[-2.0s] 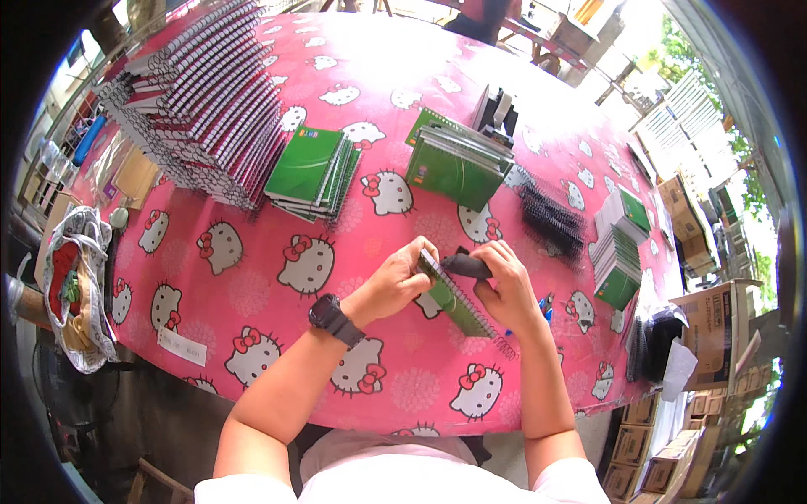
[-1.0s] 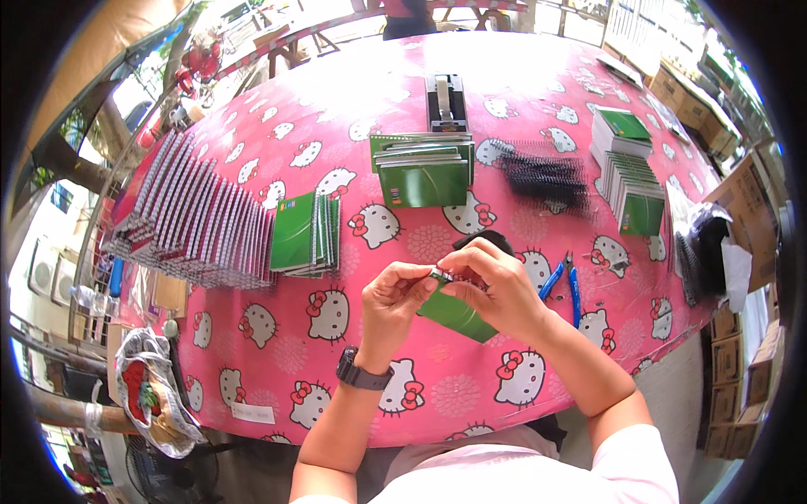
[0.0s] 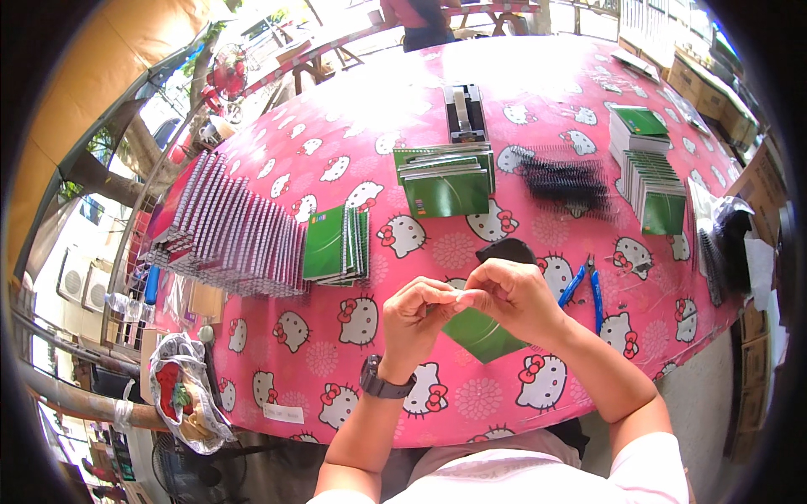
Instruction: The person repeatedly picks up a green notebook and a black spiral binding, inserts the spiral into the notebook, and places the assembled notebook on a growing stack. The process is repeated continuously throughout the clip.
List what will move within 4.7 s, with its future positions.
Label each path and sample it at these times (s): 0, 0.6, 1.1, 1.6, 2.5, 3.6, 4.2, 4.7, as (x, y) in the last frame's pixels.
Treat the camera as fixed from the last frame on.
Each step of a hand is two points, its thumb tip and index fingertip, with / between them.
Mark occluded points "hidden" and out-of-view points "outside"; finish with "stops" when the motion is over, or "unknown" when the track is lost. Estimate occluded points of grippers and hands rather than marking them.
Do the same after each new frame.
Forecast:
green notebook: (482, 330) (477, 324) (323, 242) stops
green notebook: (446, 195) (446, 195) (446, 195) (444, 192) (445, 292) (435, 294) (430, 301) (425, 304)
black spiral binding: hidden hidden hidden hidden (563, 211) (506, 274) (512, 294) (517, 306)
left hand: (460, 303)/(453, 300) (450, 282)/(444, 273) (312, 274)/(286, 266) (366, 261)/(356, 249) (443, 296)/(455, 280) (448, 292)/(456, 276) (470, 303)/(462, 291) (470, 305)/(461, 293)
right hand: (459, 303)/(472, 287) (461, 288)/(456, 264) (496, 251)/(489, 230) (466, 183)/(463, 166) (553, 217)/(556, 207) (490, 285)/(477, 275) (495, 265)/(487, 240) (496, 282)/(496, 249)

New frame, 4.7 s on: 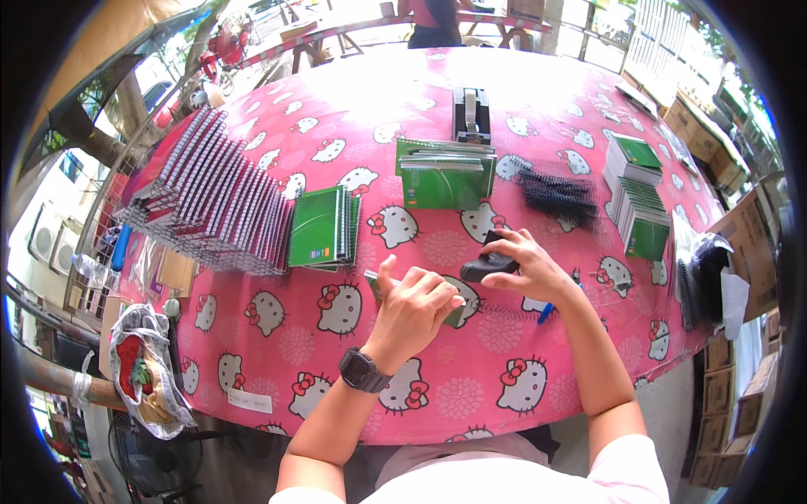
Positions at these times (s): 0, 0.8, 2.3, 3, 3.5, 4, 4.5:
green notebook: (416, 299) (430, 296) (452, 296) (461, 298) (463, 310) (476, 332) (368, 241)
black curved rubber pad: (489, 263) (469, 288) (477, 277) (480, 257) (489, 254) stops
black spiral binding: (507, 310) (496, 326) (480, 305) (469, 298) (470, 287) (422, 252) (375, 218)
left hand: (460, 304)/(452, 291) (445, 309)/(430, 250) (435, 295)/(431, 282) (438, 294)/(435, 284) (442, 291)/(439, 279) (452, 303)/(446, 293) (320, 208)/(325, 199)
right hand: (486, 284)/(487, 252) (470, 299)/(463, 282) (497, 265)/(474, 275) (472, 268)/(489, 234) (459, 297)/(462, 276) (458, 298)/(464, 288) (502, 246)/(518, 195)

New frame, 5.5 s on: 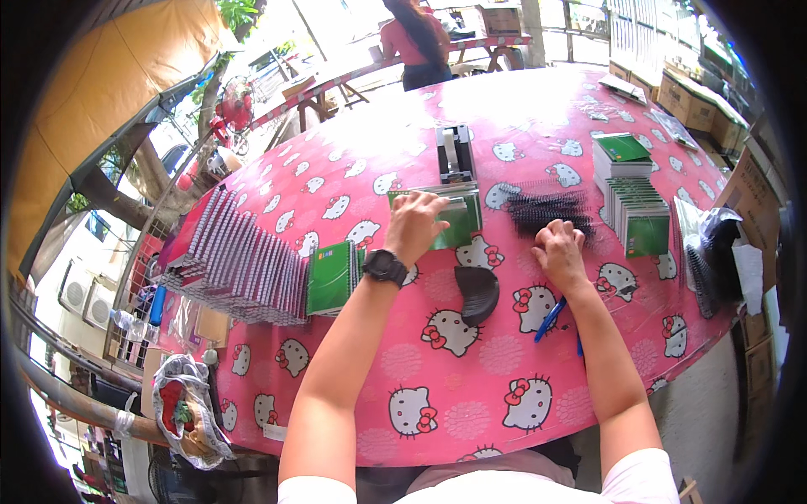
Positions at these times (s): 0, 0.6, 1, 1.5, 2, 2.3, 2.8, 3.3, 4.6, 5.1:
green notebook: (444, 226) (441, 231) (401, 302) (407, 315) (402, 318) (406, 318) (408, 322) (408, 325) (409, 333) (427, 331)
black curved rubber pad: (477, 292) (477, 292) (477, 292) (477, 292) (477, 292) (477, 292) (477, 292) (477, 292) (464, 291) (485, 324)
black spiral binding: hidden (537, 238) (499, 258) hidden hidden hidden (477, 303) (482, 310) (505, 326) (504, 343)
left hand: (435, 224)/(436, 200) (428, 233)/(428, 223) (411, 302)/(421, 281) (440, 309)/(439, 290) (440, 311)/(438, 291) (436, 312)/(432, 300) (449, 315)/(443, 307) (451, 326)/(443, 319) (454, 344)/(443, 328) (449, 336)/(437, 324)
right hand: (533, 252)/(537, 236) (530, 242)/(530, 234) (501, 262)/(492, 246) (458, 311)/(453, 279) (465, 327)/(450, 282) (479, 324)/(454, 278) (470, 310)/(465, 292) (476, 315)/(468, 304) (473, 318)/(468, 279) (493, 323)/(476, 313)

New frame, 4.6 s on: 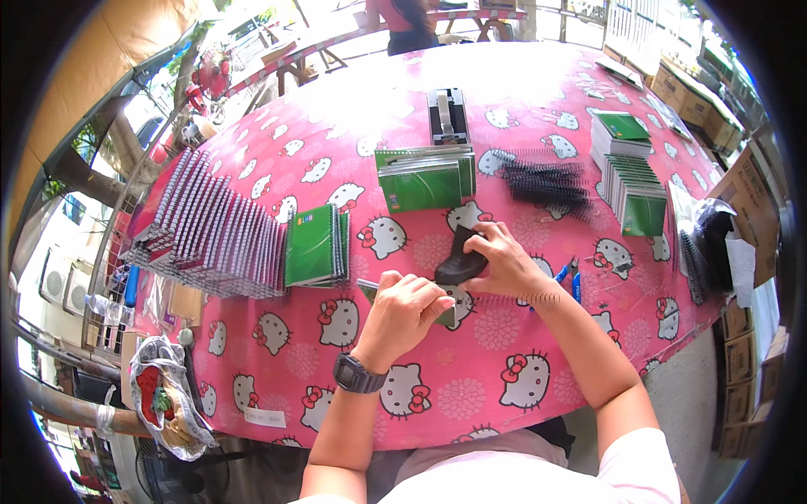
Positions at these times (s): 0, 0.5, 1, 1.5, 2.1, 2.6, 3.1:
green notebook: (406, 304) (426, 303) (449, 308) (452, 288) (461, 296) (469, 295) (479, 326)
black curved rubber pad: (462, 260) (491, 296) (473, 279) (492, 269) (474, 271) (485, 247) (478, 272)
black spiral binding: (507, 299) (506, 316) (482, 315) (476, 290) (493, 303) (478, 281) (484, 339)
left hand: (452, 316)/(440, 298) (446, 307)/(432, 294) (453, 310)/(440, 261) (430, 289)/(420, 266) (426, 274)/(425, 255) (431, 280)/(427, 264) (438, 299)/(439, 283)
right hand: (469, 288)/(465, 246) (498, 295)/(477, 284) (476, 289)/(471, 276) (510, 264)/(488, 269) (480, 276)/(477, 271) (498, 225)/(498, 237) (492, 245)/(487, 254)

